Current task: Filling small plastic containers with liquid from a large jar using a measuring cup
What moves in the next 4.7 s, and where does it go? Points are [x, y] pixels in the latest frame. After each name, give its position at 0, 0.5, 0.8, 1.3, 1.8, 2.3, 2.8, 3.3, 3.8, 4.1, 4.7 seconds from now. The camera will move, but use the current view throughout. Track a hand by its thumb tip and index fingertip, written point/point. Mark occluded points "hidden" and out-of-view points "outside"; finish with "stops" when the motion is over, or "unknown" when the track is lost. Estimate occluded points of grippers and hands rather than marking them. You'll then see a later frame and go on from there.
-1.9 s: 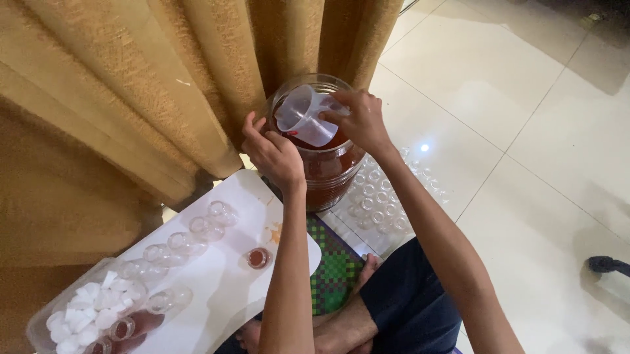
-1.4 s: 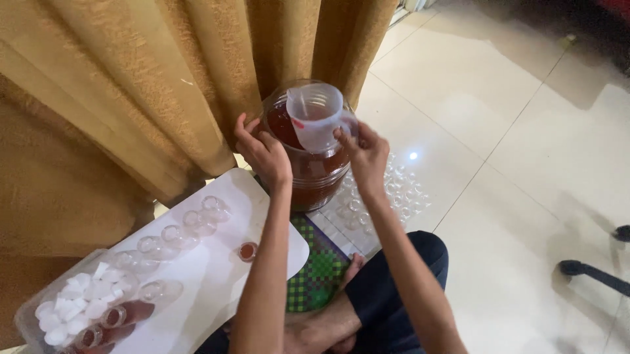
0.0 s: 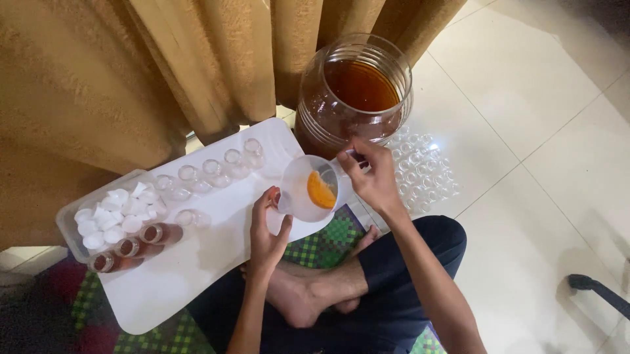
translucent plastic measuring cup: [312, 188] [299, 181] [299, 180] [298, 181] [299, 181] [298, 183] [307, 175] [242, 224] [214, 246] stops
small clear plastic bottle: [279, 201] [282, 200] [281, 200] [281, 200] [281, 201] [281, 202] [268, 207] [161, 272] [112, 288] [109, 289] [71, 289]
left hand: [289, 216]/[273, 187] [290, 211]/[275, 192] [290, 212]/[276, 193] [290, 212]/[275, 193] [290, 212]/[276, 192] [290, 213]/[276, 192] [277, 217]/[262, 197] [182, 270]/[156, 262] [149, 279]/[113, 279] [146, 279]/[111, 281] [105, 286]/[75, 277]
right hand: [339, 152]/[341, 164] [308, 157]/[322, 160] [301, 160]/[318, 162] [300, 160]/[317, 162] [301, 158]/[321, 163] [300, 164]/[316, 166] [341, 147]/[340, 159] [289, 203]/[279, 215] [260, 226]/[252, 243] stops

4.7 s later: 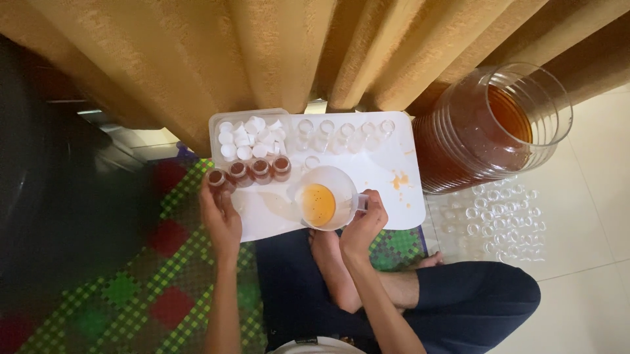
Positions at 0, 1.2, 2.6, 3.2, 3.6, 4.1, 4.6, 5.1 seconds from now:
translucent plastic measuring cup: [326, 199] [328, 197] [334, 189] [342, 191] [446, 178] [365, 171] [416, 176] [451, 183]
small clear plastic bottle: [312, 163] [312, 163] [312, 163] [312, 163] [312, 164] [313, 166] [377, 178] [412, 180]
left hand: [223, 192]/[207, 174] [228, 186]/[207, 165] [238, 185]/[200, 166] [298, 213]/[290, 202] [334, 174]/[340, 162] [315, 170]/[305, 154] [385, 181]/[379, 168] [417, 189]/[417, 172]
right hand: [372, 199]/[359, 209] [375, 198]/[361, 210] [379, 195]/[368, 203] [387, 199]/[377, 209] [503, 205]/[479, 207] [409, 186]/[397, 196] [457, 199]/[445, 205] [491, 209]/[476, 212]

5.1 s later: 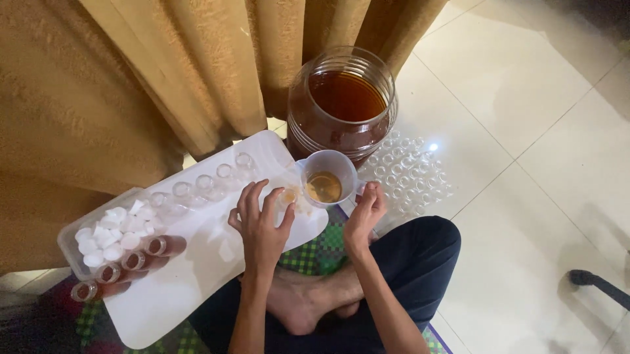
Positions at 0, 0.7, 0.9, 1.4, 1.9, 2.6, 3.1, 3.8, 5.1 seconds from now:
translucent plastic measuring cup: [328, 178] [372, 69] [354, 79] [347, 102] [347, 123] [327, 93] [344, 121] [333, 94] [342, 122]
left hand: [292, 205]/[283, 190] [314, 86]/[305, 62] [313, 72]/[299, 48] [308, 78]/[306, 50] stops
right hand: [370, 186]/[359, 194] [405, 64]/[411, 69] [356, 74]/[368, 70] [342, 94]/[351, 82] [347, 129]/[342, 116] [337, 101]/[336, 88] [345, 125]/[347, 120] [346, 94]/[343, 84] [338, 120]/[340, 116]

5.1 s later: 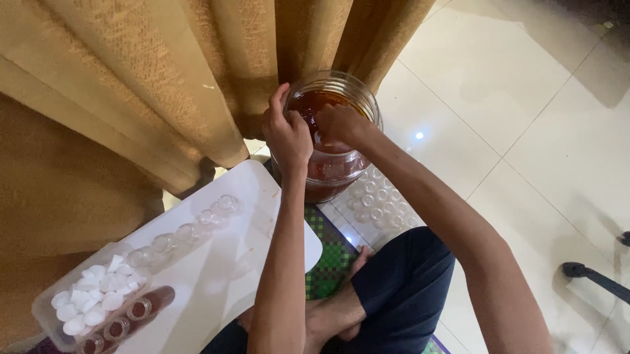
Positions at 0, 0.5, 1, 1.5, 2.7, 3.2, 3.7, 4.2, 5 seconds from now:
translucent plastic measuring cup: [330, 145] [312, 118] [326, 145] [311, 122] [325, 123] [327, 136] [326, 137] [313, 127] [322, 115]
left hand: [291, 113]/[288, 87] [291, 111]/[288, 85] [292, 112]/[289, 86] [290, 112]/[288, 85] [291, 116]/[293, 88] [289, 111]/[288, 86] [290, 112]/[292, 89] [290, 106]/[285, 85] [274, 106]/[272, 87]
right hand: [325, 144]/[327, 138] [311, 112]/[319, 97] [319, 132]/[325, 129] [311, 105]/[324, 95] [313, 96]/[319, 99] [322, 125]/[321, 116] [321, 145]/[324, 133] [326, 126]/[320, 110] [345, 109]/[339, 102]

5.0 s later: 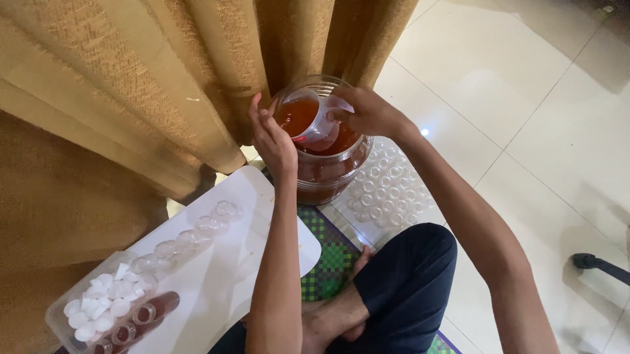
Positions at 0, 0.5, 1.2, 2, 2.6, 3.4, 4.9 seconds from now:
translucent plastic measuring cup: [308, 119] [314, 113] [317, 108] [318, 114] [318, 116] [318, 110] [322, 107]
right hand: [330, 111]/[325, 105] [336, 90]/[337, 102] [349, 72]/[348, 95] [347, 79]/[348, 103] [345, 81]/[347, 104] [346, 69]/[359, 89] [347, 66]/[356, 87]

